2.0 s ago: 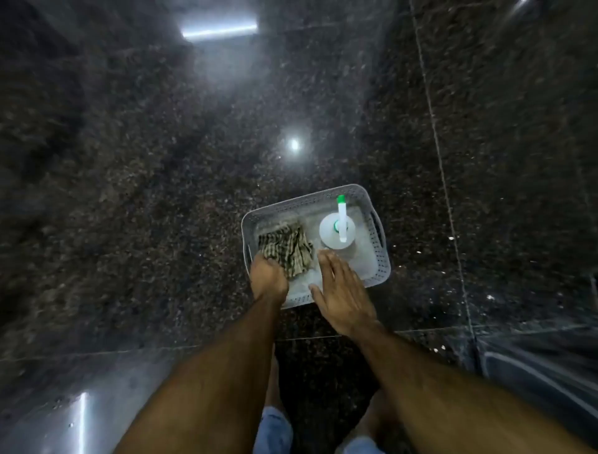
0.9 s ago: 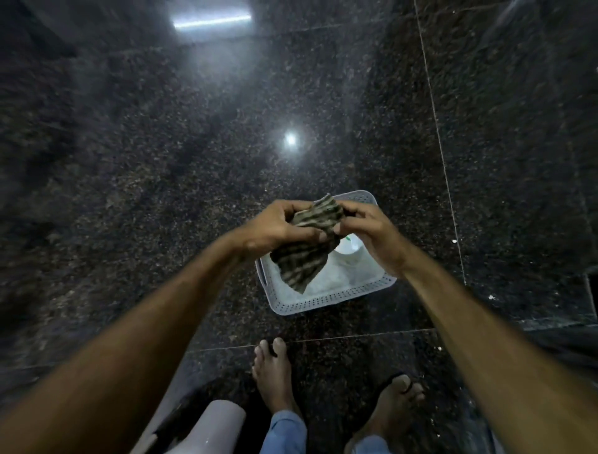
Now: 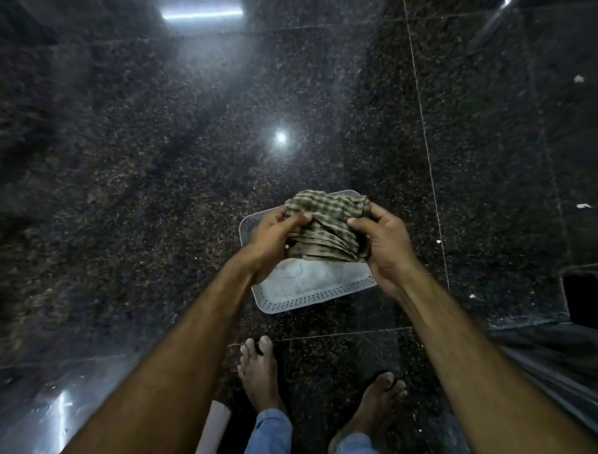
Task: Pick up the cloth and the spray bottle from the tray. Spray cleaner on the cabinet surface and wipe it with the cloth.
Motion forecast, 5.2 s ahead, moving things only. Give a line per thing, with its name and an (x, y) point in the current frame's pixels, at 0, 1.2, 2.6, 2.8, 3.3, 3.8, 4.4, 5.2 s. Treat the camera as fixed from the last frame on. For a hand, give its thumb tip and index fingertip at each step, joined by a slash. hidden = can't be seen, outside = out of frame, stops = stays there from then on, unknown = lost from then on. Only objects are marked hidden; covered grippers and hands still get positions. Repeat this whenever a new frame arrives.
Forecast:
checkered cloth: (327, 226) (296, 258) outside outside outside outside outside outside
white spray bottle with green nozzle: hidden (337, 231) outside hidden hidden outside outside outside
left hand: (309, 217)/(315, 215) (293, 250)/(290, 249) outside outside unknown
right hand: (349, 223)/(341, 207) (325, 261)/(345, 227) outside unknown

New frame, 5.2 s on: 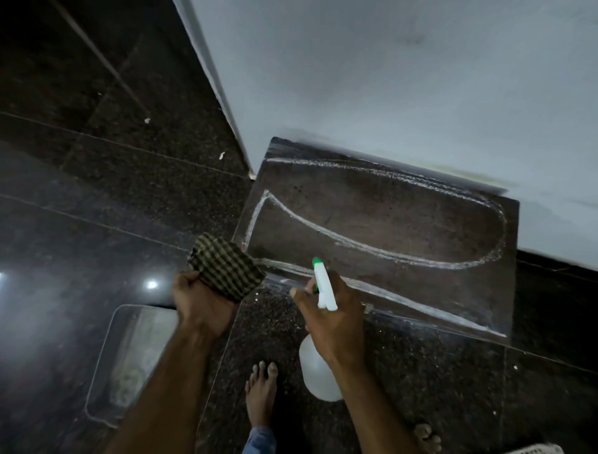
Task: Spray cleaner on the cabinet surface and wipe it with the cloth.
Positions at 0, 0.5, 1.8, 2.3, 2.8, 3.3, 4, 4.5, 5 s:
checkered cloth: (225, 267) (238, 259) (368, 261) (492, 316) (496, 322) (446, 298) (392, 287) (331, 257) (311, 269)
white spray bottle with green nozzle: (323, 330) (322, 346) (538, 409) (562, 428) (597, 385) (571, 364) (502, 313) (437, 286) (393, 275)
left hand: (202, 268)/(226, 245) (214, 259)/(235, 242) (361, 257)/(361, 242) (498, 346)/(510, 325) (497, 347)/(510, 329) (433, 311)/(449, 296) (383, 306)/(396, 288) (335, 278)/(329, 268) (306, 286)/(304, 273)
right hand: (295, 286)/(307, 292) (293, 304)/(304, 307) (525, 364)/(535, 374) (540, 395)/(554, 389) (596, 359)/(593, 343) (557, 315)/(559, 318) (490, 274)/(501, 267) (418, 255)/(423, 257) (374, 241)/(386, 245)

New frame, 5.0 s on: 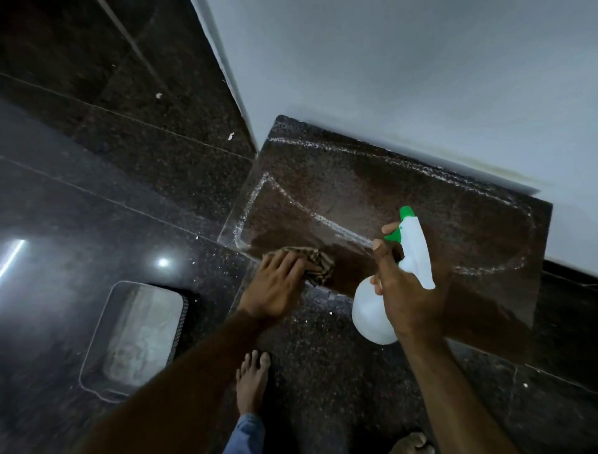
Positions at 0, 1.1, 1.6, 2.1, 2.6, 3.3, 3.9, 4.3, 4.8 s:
checkered cloth: (308, 261) (265, 174) (342, 217) (433, 268) (477, 266) (538, 319) (553, 207) (518, 188) (529, 220)
white spray bottle with green nozzle: (396, 277) (387, 265) (448, 288) (533, 338) outside outside outside outside outside
left hand: (300, 280)/(300, 265) (262, 192)/(252, 178) unknown
right hand: (378, 237)/(392, 243) (370, 224)/(382, 238) (443, 239)/(419, 267) (546, 297)/(504, 307) outside outside outside outside outside

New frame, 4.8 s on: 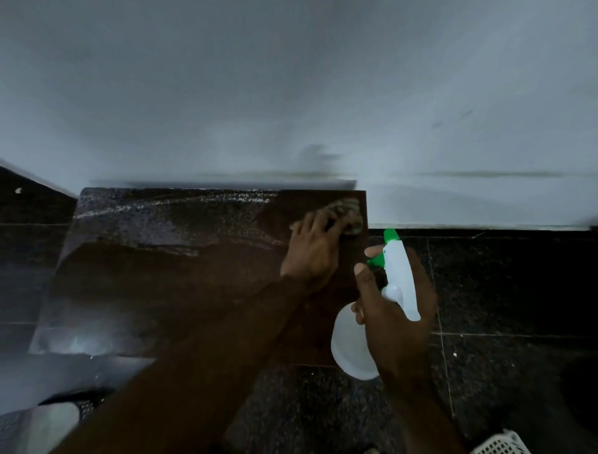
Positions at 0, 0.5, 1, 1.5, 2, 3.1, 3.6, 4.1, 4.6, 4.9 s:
checkered cloth: (340, 215) (273, 214) (253, 193) (273, 222) (185, 207) (151, 187) (135, 189) (120, 192) (86, 183) (77, 250)
white spray bottle with green nozzle: (381, 305) (364, 320) (311, 306) (280, 267) (257, 261) (210, 263) (196, 258) (168, 251) (95, 255) (90, 256)
left hand: (337, 240)/(346, 209) (264, 240)/(271, 213) (255, 219)/(251, 193) (269, 250)/(280, 218) (187, 238)/(182, 209) (149, 217)/(151, 188) unknown
right hand: (366, 265)/(373, 250) (342, 277)/(350, 257) (294, 266)/(303, 240) (263, 230)/(275, 211) (241, 226)/(247, 212) (202, 233)/(195, 221) (157, 226)/(200, 252) (134, 221)/(167, 237) (84, 231)/(77, 218) (77, 225)/(77, 222)

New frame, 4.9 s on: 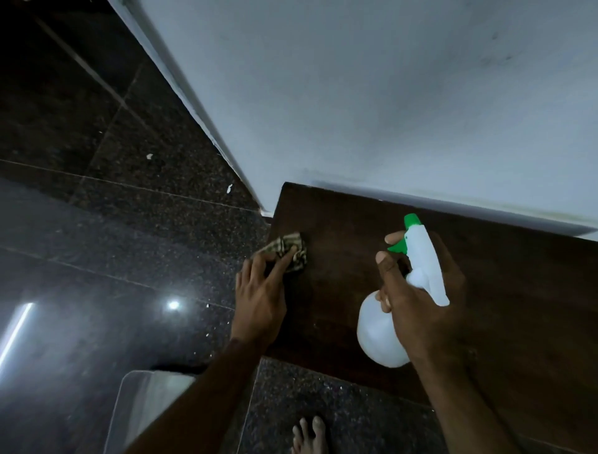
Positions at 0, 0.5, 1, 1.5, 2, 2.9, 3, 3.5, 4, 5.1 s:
checkered cloth: (286, 251) (287, 254) (287, 251) (270, 312) (314, 248) (394, 335) (376, 243) (445, 266) (516, 402) outside
white spray bottle with green nozzle: (406, 291) (384, 300) (376, 308) (379, 314) (407, 295) (539, 352) (571, 361) outside outside outside
left hand: (278, 283)/(286, 253) (276, 284)/(285, 257) (275, 275)/(281, 254) (272, 347)/(274, 311) (316, 277)/(311, 251) (376, 345)/(388, 321) (367, 261)/(366, 234) (425, 286)/(442, 264) (491, 430)/(526, 409) outside
right hand: (378, 249)/(390, 248) (362, 261)/(370, 262) (355, 267)/(363, 254) (351, 271)/(362, 275) (388, 254)/(393, 240) (517, 306)/(498, 302) (540, 309)/(548, 311) outside outside outside

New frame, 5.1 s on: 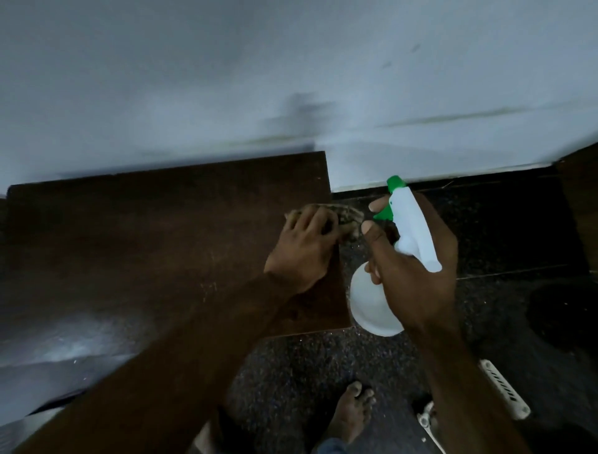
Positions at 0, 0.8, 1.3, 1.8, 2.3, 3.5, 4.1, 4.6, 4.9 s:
checkered cloth: (338, 218) (290, 187) (214, 205) (109, 173) (38, 194) (147, 239) (205, 173) (295, 157) (305, 193)
white spray bottle with green nozzle: (396, 257) (343, 253) (252, 251) (137, 250) (52, 266) (110, 261) (289, 247) (365, 239) (383, 248)
left hand: (331, 245)/(347, 219) (285, 212)/(294, 180) (203, 224)/(216, 193) (104, 202)/(107, 169) (49, 223)/(41, 190) (151, 265)/(152, 228) (196, 198)/(200, 169) (293, 185)/(299, 162) (297, 218)/(307, 189)
right hand: (371, 223)/(376, 207) (315, 218)/(319, 202) (222, 216)/(222, 200) (112, 219)/(95, 209) (28, 233)/(2, 219) (88, 231)/(66, 222) (265, 216)/(264, 197) (338, 206)/(343, 191) (354, 214)/(358, 201)

